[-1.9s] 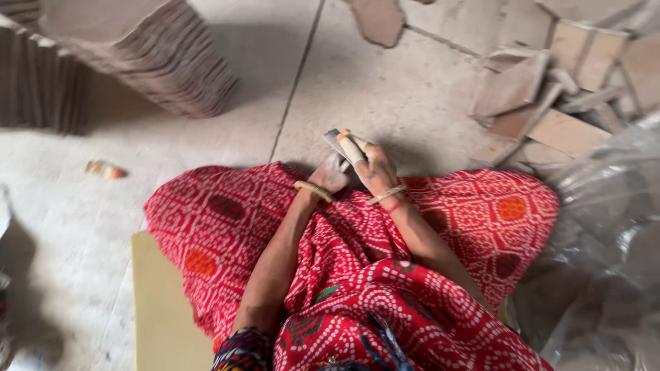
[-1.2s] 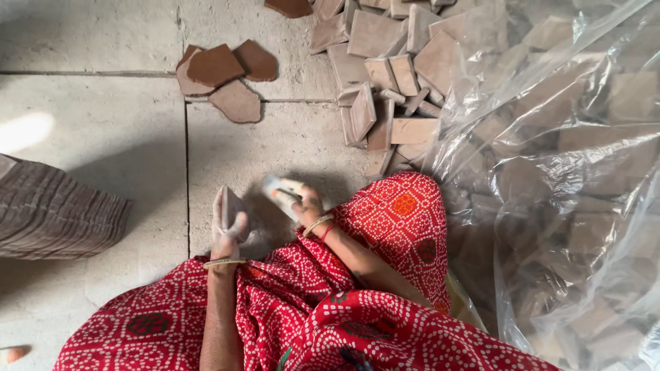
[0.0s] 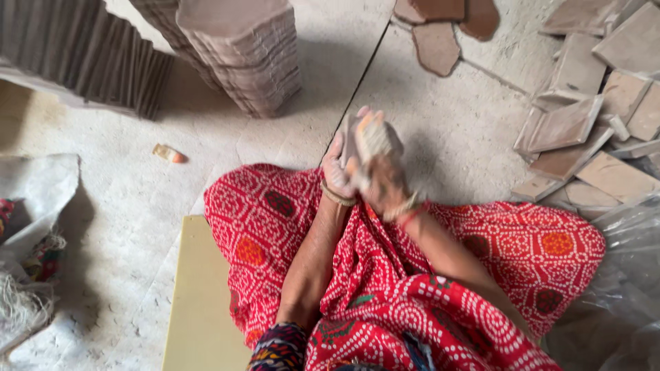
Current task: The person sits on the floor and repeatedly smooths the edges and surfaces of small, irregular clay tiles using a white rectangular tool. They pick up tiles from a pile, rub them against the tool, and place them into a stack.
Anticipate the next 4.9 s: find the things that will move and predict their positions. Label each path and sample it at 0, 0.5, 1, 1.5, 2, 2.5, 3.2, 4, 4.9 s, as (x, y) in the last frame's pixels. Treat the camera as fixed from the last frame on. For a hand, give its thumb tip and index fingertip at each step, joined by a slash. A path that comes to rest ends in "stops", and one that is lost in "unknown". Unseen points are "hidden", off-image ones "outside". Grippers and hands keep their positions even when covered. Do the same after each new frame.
pale mauve arch-shaped clay tile: (354, 139) (383, 145) (364, 145) (355, 135) (358, 164) (350, 135) (358, 142) (356, 140) (354, 127)
left hand: (337, 129)/(365, 109) (339, 134)/(367, 115) (329, 127)/(363, 105) (304, 130)/(351, 101) (339, 135)/(360, 116) (327, 133)/(348, 117) (328, 135)/(353, 109) (337, 131)/(356, 105) (318, 127)/(352, 101)
right hand: (354, 167)/(364, 121) (341, 178)/(350, 132) (345, 177)/(358, 131) (336, 194)/(346, 139) (360, 157)/(368, 123) (356, 175)/(355, 144) (341, 164)/(355, 120) (344, 162)/(353, 115) (338, 186)/(350, 135)

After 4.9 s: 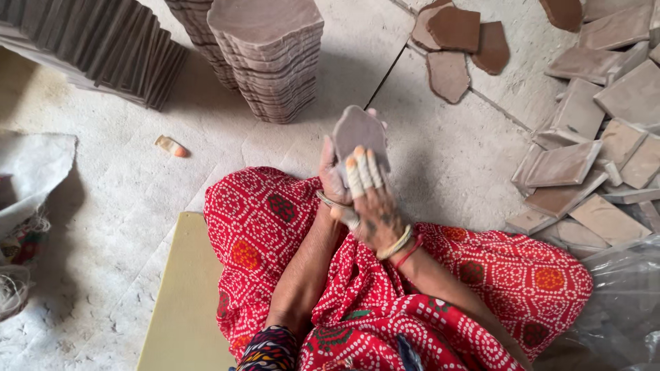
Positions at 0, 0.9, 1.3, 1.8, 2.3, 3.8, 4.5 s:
pale mauve arch-shaped clay tile: (360, 141) (357, 136) (355, 139) (358, 141) (364, 157) (394, 154) (367, 153)
white-grey rectangular scraper tool: hidden hidden (374, 156) (432, 166) (370, 136) hidden hidden
left hand: (325, 137)/(361, 116) (319, 131)/(357, 109) (316, 129)/(347, 103) (309, 127)/(346, 97) (331, 138)/(363, 118) (353, 136)/(381, 126) (324, 138)/(353, 118)
right hand: (340, 199)/(357, 150) (347, 189)/(364, 141) (353, 194)/(372, 153) (425, 174)/(436, 154) (363, 170)/(378, 124) (349, 195)/(357, 148) (397, 165)/(387, 159)

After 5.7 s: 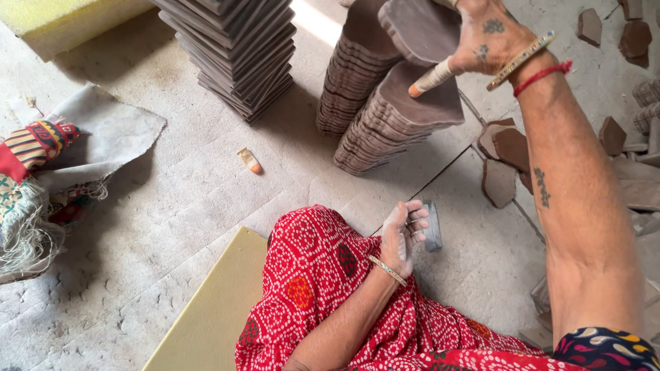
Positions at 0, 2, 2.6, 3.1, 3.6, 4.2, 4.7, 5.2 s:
pale mauve arch-shaped clay tile: (421, 29) (400, 28) stops
white-grey rectangular scraper tool: (431, 226) (417, 221) (417, 220) (420, 223) (416, 248) (417, 252) (411, 248) (428, 249)
left hand: (399, 203)/(418, 204) (383, 144)/(381, 133) (378, 38)/outside (370, 74)/(359, 52) (377, 262)/(375, 252) (372, 292)/(353, 278) (366, 259)/(365, 244) (382, 240)/(382, 227)
right hand: (423, 97)/outside (408, 239)/(417, 226) (403, 238)/(411, 220) (403, 228)/(414, 212) (402, 242)/(413, 228) (389, 244)/(410, 231) (394, 254)/(409, 229) (406, 247)/(416, 230)

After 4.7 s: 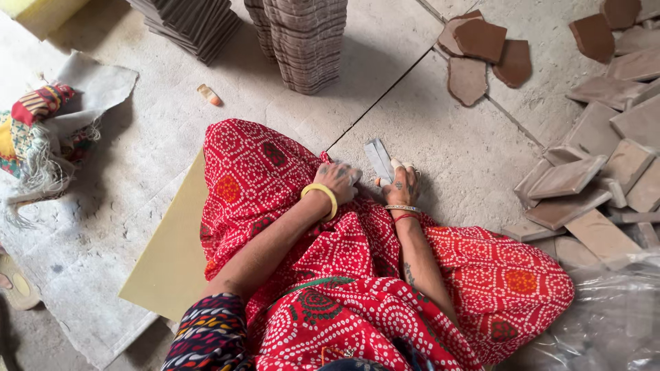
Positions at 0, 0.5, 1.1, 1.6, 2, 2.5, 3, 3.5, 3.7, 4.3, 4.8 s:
white-grey rectangular scraper tool: (379, 161) (392, 161) (431, 160) (437, 157) (448, 155) (415, 163) (402, 167) (415, 176) (417, 175) (417, 181) (402, 175)
brown arch-shaped clay tile: (467, 80) (467, 80) (461, 76) (447, 93) (395, 130) (395, 133) (394, 135) (404, 147) (406, 148) (409, 143) (407, 151)
left hand: (355, 190)/(355, 177) (366, 168)/(367, 157) (461, 99)/(451, 63) (425, 121)/(436, 106) (397, 114)/(403, 103) (400, 142)/(410, 130) (376, 162)/(379, 139) (381, 172)/(398, 149) (387, 172)/(403, 147) (408, 169)/(409, 163) (384, 181)/(393, 133)
right hand: (382, 181)/(394, 154) (393, 172)/(402, 155) (416, 159)/(423, 158) (421, 160)/(424, 160) (430, 158)/(435, 155) (407, 182)/(413, 172) (398, 176)/(402, 164) (408, 203)/(418, 183) (411, 200)/(419, 185) (412, 185)/(418, 174) (399, 197)/(401, 176)

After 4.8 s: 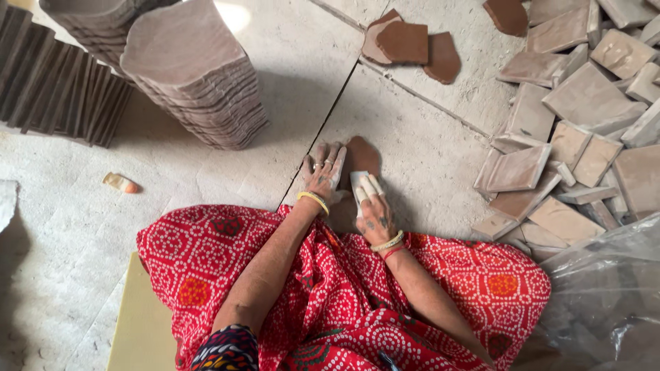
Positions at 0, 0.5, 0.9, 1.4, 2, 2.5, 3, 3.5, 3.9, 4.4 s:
white-grey rectangular scraper tool: (362, 187) (357, 171) (356, 168) (356, 140) (370, 169) (372, 158) (361, 172) (353, 148) (366, 131) (362, 161)
left hand: (346, 195)/(341, 146) (339, 199)/(340, 152) (335, 193)/(341, 150) (344, 197)/(329, 143) (345, 199)/(341, 151) (344, 193)/(342, 148) (343, 193)/(340, 149) (342, 191)/(328, 146) (342, 190)/(330, 143) (333, 189)/(332, 148)
right hand: (365, 209)/(362, 188) (363, 196)/(352, 172) (358, 189)/(351, 170) (363, 173)/(351, 155) (372, 184)/(371, 183) (374, 196)/(369, 175) (375, 188)/(358, 164) (361, 175)/(353, 168) (369, 168)/(360, 153) (364, 180)/(359, 162)

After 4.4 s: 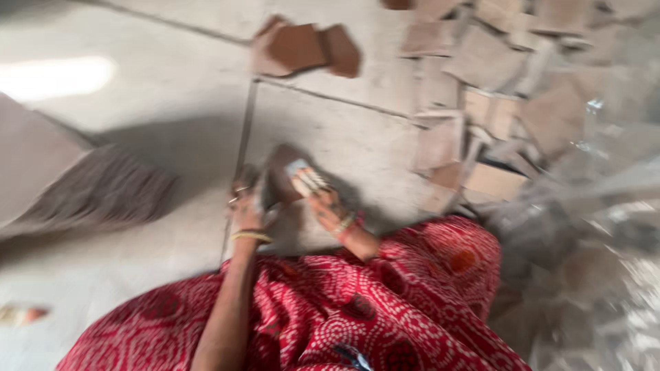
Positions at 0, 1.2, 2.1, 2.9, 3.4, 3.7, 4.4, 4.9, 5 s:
white-grey rectangular scraper tool: (299, 172) (302, 134) (303, 178) (270, 167) (287, 188) (279, 164) (326, 150) (420, 97) (438, 103)
brown arch-shaped clay tile: (289, 172) (295, 166) (290, 170) (272, 165) (272, 167) (272, 163) (288, 174) stops
left hand: (281, 208)/(265, 168) (287, 193)/(270, 163) (285, 187)/(269, 156) (252, 188)/(247, 166) (252, 189)/(245, 171) (253, 187)/(244, 166) (270, 194)/(273, 189) (450, 307)/(479, 321) (489, 314)/(521, 317)
right hand: (308, 191)/(297, 174) (312, 160)/(300, 150) (306, 201)/(300, 183) (270, 198)/(263, 175) (283, 203)/(275, 187) (278, 189)/(277, 181) (332, 171)/(329, 147) (421, 106)/(419, 88) (439, 106)/(434, 90)

